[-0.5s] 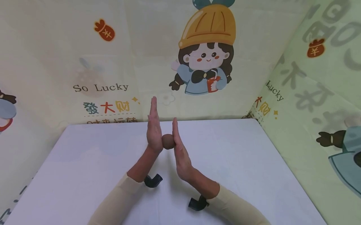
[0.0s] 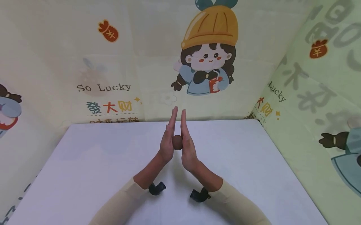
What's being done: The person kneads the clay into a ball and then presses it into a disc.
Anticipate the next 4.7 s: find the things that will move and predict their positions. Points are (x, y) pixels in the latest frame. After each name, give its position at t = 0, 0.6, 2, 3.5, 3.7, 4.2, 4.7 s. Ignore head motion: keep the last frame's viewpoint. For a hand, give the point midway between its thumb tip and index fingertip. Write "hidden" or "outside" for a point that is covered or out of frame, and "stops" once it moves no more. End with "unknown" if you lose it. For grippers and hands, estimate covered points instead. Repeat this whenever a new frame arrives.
brown clay ball: (178, 142) (183, 143) (179, 143) (182, 141) (180, 140) (174, 137) (169, 137)
left hand: (171, 116) (178, 125) (171, 122) (173, 121) (170, 119) (158, 109) (153, 105)
right hand: (183, 124) (191, 115) (184, 122) (187, 116) (186, 117) (180, 122) (176, 125)

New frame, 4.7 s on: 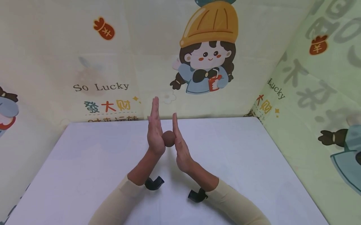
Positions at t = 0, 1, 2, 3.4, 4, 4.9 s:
brown clay ball: (169, 139) (181, 141) (174, 141) (179, 142) (186, 143) (186, 142)
left hand: (152, 106) (175, 125) (161, 114) (174, 120) (181, 128) (181, 127)
right hand: (175, 126) (188, 114) (179, 125) (184, 121) (193, 112) (192, 113)

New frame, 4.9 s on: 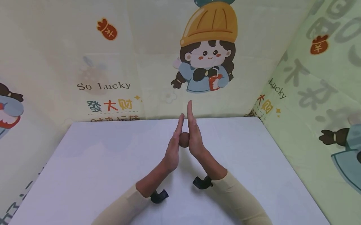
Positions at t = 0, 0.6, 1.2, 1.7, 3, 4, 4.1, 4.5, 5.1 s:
brown clay ball: (184, 139) (176, 138) (171, 139) (173, 139) (183, 138) (170, 140) (169, 140) (171, 139) (176, 137)
left hand: (179, 124) (165, 114) (156, 107) (163, 112) (175, 123) (153, 109) (153, 109) (158, 112) (169, 119)
right hand: (191, 111) (182, 119) (178, 128) (179, 126) (189, 110) (175, 126) (175, 126) (176, 125) (179, 112)

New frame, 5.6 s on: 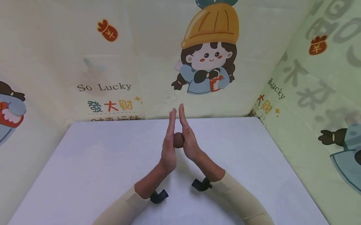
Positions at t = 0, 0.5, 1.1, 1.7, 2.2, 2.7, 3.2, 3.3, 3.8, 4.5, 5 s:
brown clay ball: (178, 140) (174, 142) (170, 141) (174, 141) (177, 142) (168, 143) (167, 142) (168, 143) (175, 142) (173, 143) (170, 143)
left hand: (171, 123) (161, 119) (155, 111) (167, 116) (171, 120) (155, 110) (155, 109) (159, 111) (172, 121) (168, 119) (165, 116)
right hand: (182, 115) (178, 123) (176, 129) (180, 125) (182, 119) (174, 130) (172, 131) (173, 130) (180, 118) (177, 122) (172, 129)

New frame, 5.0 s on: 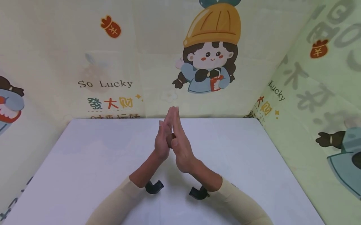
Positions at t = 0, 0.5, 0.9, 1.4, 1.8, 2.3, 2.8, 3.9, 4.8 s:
brown clay ball: (171, 140) (179, 139) (180, 137) (172, 138) (167, 140) (167, 140) (170, 139) (180, 144) hidden
left hand: (166, 113) (173, 120) (174, 120) (160, 109) (155, 106) (155, 107) (166, 112) (175, 125) (165, 139)
right hand: (174, 125) (185, 110) (187, 106) (178, 120) (173, 126) (173, 128) (174, 127) (183, 119) (176, 143)

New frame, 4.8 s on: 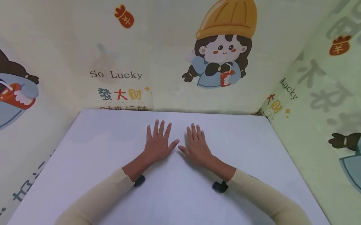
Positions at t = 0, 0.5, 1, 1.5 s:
left hand: (173, 133) (170, 137) (164, 134) unknown

